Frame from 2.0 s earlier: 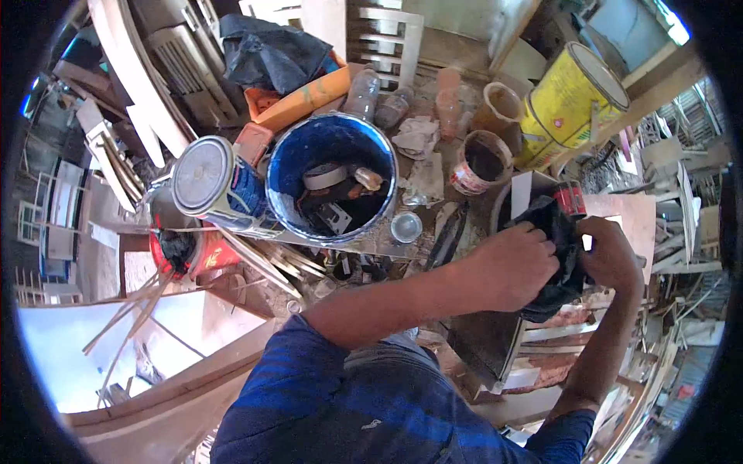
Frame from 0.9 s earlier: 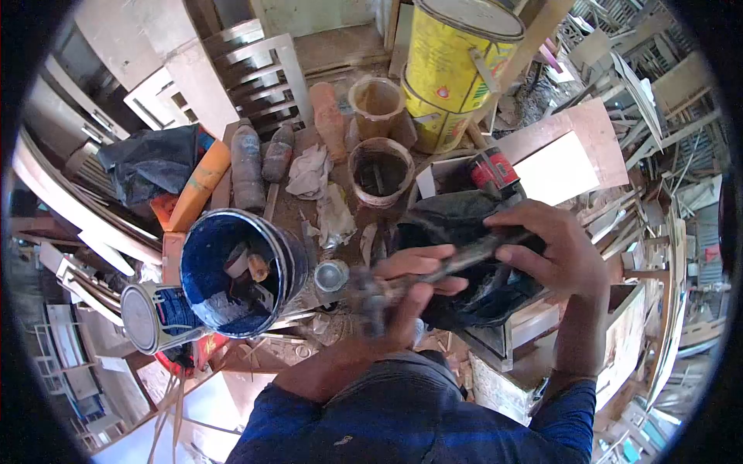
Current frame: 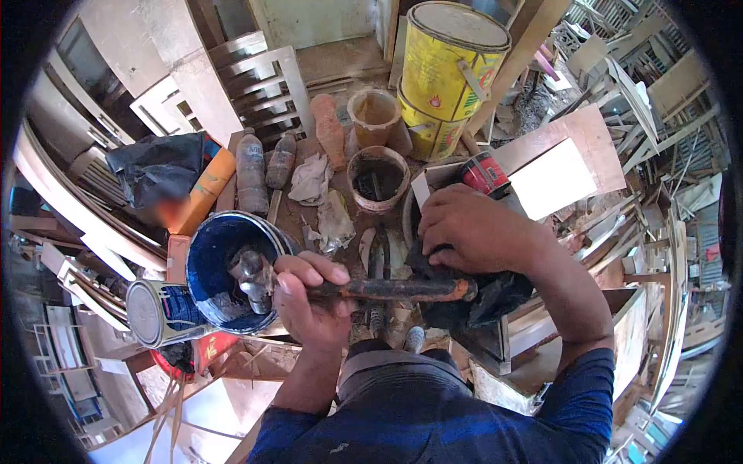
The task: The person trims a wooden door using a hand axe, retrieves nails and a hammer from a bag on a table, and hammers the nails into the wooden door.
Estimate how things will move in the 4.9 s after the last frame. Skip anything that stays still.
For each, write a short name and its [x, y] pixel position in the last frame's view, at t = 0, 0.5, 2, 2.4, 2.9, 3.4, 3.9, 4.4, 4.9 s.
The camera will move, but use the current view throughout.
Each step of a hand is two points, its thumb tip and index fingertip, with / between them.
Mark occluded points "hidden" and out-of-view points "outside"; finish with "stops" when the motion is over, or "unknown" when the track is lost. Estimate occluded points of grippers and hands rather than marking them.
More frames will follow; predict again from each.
ball-peen hammer: [358, 289] [369, 289] [366, 284] [370, 277] [374, 283] [375, 276] [409, 278] [556, 394] outside
large black plastic bag: [476, 276] [448, 264] stops
long metal nail: hidden hidden hidden hidden hidden [374, 154] [376, 223] [573, 391] outside
left hand: [273, 280]/[308, 276] [275, 261]/[309, 266] [292, 251]/[322, 259] [306, 240]/[334, 252] [314, 248]/[340, 258] [316, 238]/[340, 247] [380, 228]/[382, 207] [577, 384]/[589, 373] outside/[559, 448]
right hand: [438, 261]/[433, 249] [386, 179]/[373, 176] [381, 181]/[371, 178] [361, 171]/[365, 171] [365, 169]/[364, 167] [379, 165]/[372, 152] [408, 259]/[390, 224] [533, 415]/[545, 380] outside

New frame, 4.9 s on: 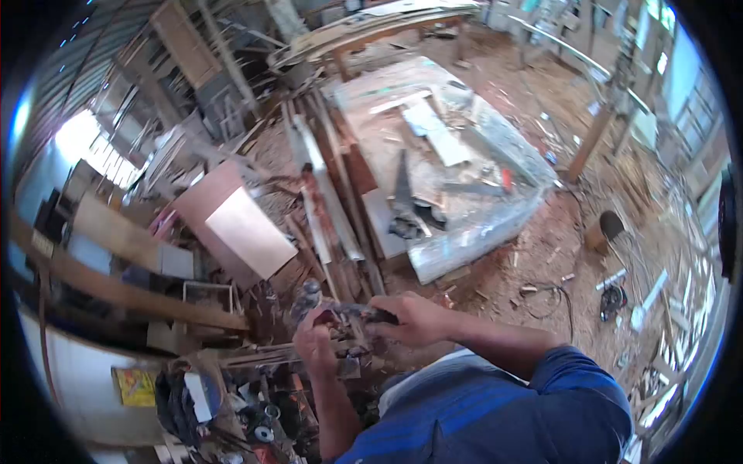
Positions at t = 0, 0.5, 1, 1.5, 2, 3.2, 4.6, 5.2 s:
ball-peen hammer: [348, 310] [570, 231] [647, 259] [692, 338] hidden hidden hidden hidden
long metal nail: [343, 423] [574, 310] [637, 240] hidden hidden hidden hidden hidden
left hand: [323, 326]/[326, 299] [571, 220]/[569, 221] [637, 243]/[639, 241] [697, 319]/[698, 325] unknown
right hand: [370, 331]/[374, 318] [571, 254]/[572, 258] [643, 269]/[639, 278] [690, 343]/[684, 347] unknown

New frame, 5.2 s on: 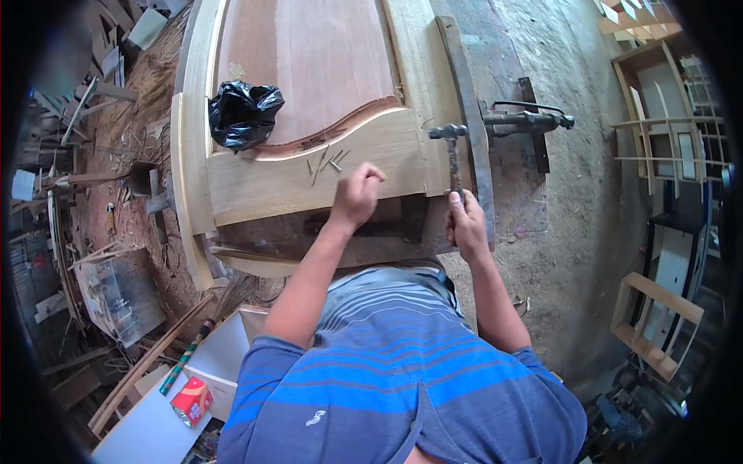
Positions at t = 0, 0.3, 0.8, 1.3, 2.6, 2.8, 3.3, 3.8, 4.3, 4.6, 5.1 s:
ball-peen hammer: [454, 174] [464, 169] [465, 164] [461, 165] [453, 169] [448, 166] [440, 161] [453, 146] [451, 143] [450, 143] [456, 136]
long metal nail: hidden hidden hidden hidden hidden hidden [383, 125] [413, 112] [419, 111] stops
left hand: [374, 176]/[379, 175] [436, 122]/[430, 121] [427, 116]/[422, 111] [432, 123]/[428, 121] [384, 144]/[381, 135] [374, 138]/[378, 131] [389, 122]/[388, 116] [419, 109]/[416, 103] [423, 115]/[421, 103] [420, 115]/[415, 92] [421, 115]/[414, 93]
right hand: [454, 193]/[447, 197] [459, 187]/[452, 194] [460, 185]/[451, 188] [457, 183]/[450, 188] [451, 190]/[456, 182] [449, 188]/[458, 166] [444, 189]/[451, 164] [452, 173]/[464, 149] [452, 172]/[462, 148] [453, 172]/[462, 144] [461, 166]/[467, 139]

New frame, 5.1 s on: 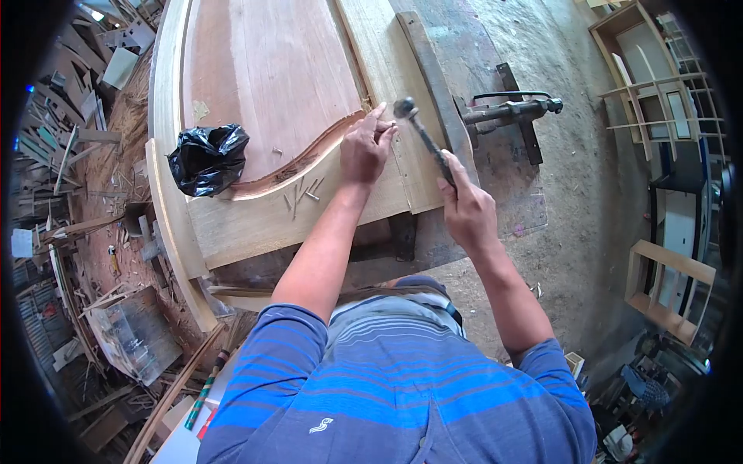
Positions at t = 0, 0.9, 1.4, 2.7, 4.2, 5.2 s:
ball-peen hammer: [433, 148] [442, 152] [425, 151] [445, 173] [440, 163] [442, 168]
long metal nail: [392, 123] [392, 124] [395, 127] [394, 134] [399, 137] [398, 138]
left hand: [393, 127]/[381, 105] [392, 125]/[388, 118] [394, 130]/[383, 103] [394, 136]/[390, 127] [398, 141]/[390, 112] [396, 141]/[388, 112]
right hand: [442, 181]/[445, 150] [448, 186]/[456, 156] [440, 184]/[443, 154] [448, 209]/[458, 184] [447, 197]/[454, 170] [444, 202]/[455, 173]

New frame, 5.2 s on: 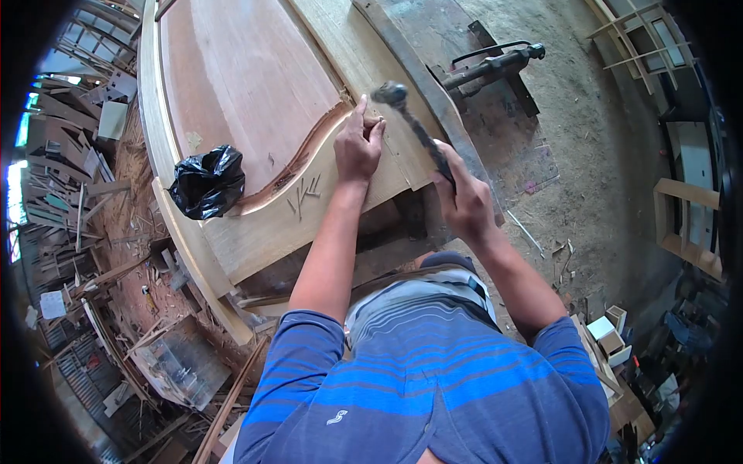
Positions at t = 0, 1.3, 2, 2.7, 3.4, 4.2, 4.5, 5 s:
ball-peen hammer: [424, 138] [444, 147] [441, 145] [431, 152] [435, 153] [423, 157] [425, 155] [455, 148]
long metal nail: [381, 119] hidden [386, 132] [389, 135] [389, 135] hidden hidden hidden
left hand: [380, 123]/[364, 96] [389, 124]/[389, 122] [384, 134]/[379, 128] [388, 138]/[378, 121] [389, 138]/[377, 119] [388, 138]/[376, 118] [389, 136]/[376, 117] [389, 139]/[388, 134]
right hand: [434, 171]/[438, 140] [451, 179]/[458, 151] [450, 178]/[456, 152] [443, 182]/[446, 153] [445, 185]/[448, 155] [440, 189]/[441, 164] [445, 190]/[444, 164] [456, 181]/[463, 151]

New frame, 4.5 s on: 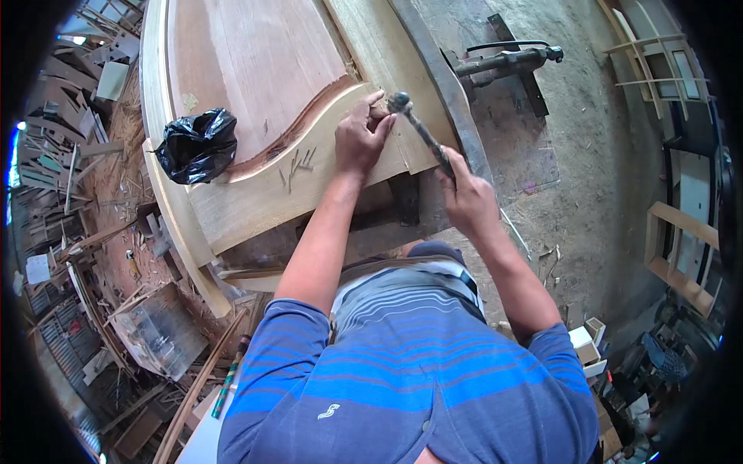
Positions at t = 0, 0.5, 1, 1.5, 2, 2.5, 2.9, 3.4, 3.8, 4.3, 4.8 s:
ball-peen hammer: [428, 139] [462, 136] [437, 135] [443, 131] [446, 132] [445, 128] [441, 133] [439, 137] [437, 156] [432, 157] [446, 167]
left hand: [392, 115]/[381, 94] [392, 118]/[392, 113] [392, 116]/[394, 114] [388, 113]/[389, 108] [386, 111]/[389, 108] [391, 98]/[388, 92] [398, 131]/[396, 122] [401, 134]/[397, 119] [400, 135]/[391, 114] stops
right hand: [445, 178]/[447, 151] [458, 170]/[469, 140] [446, 168]/[453, 142] [450, 166]/[458, 139] [450, 166]/[459, 139] [451, 165]/[460, 138] [448, 166]/[455, 141] [445, 169]/[452, 142] [451, 194]/[457, 164] [450, 193]/[453, 164] [450, 199]/[454, 172]

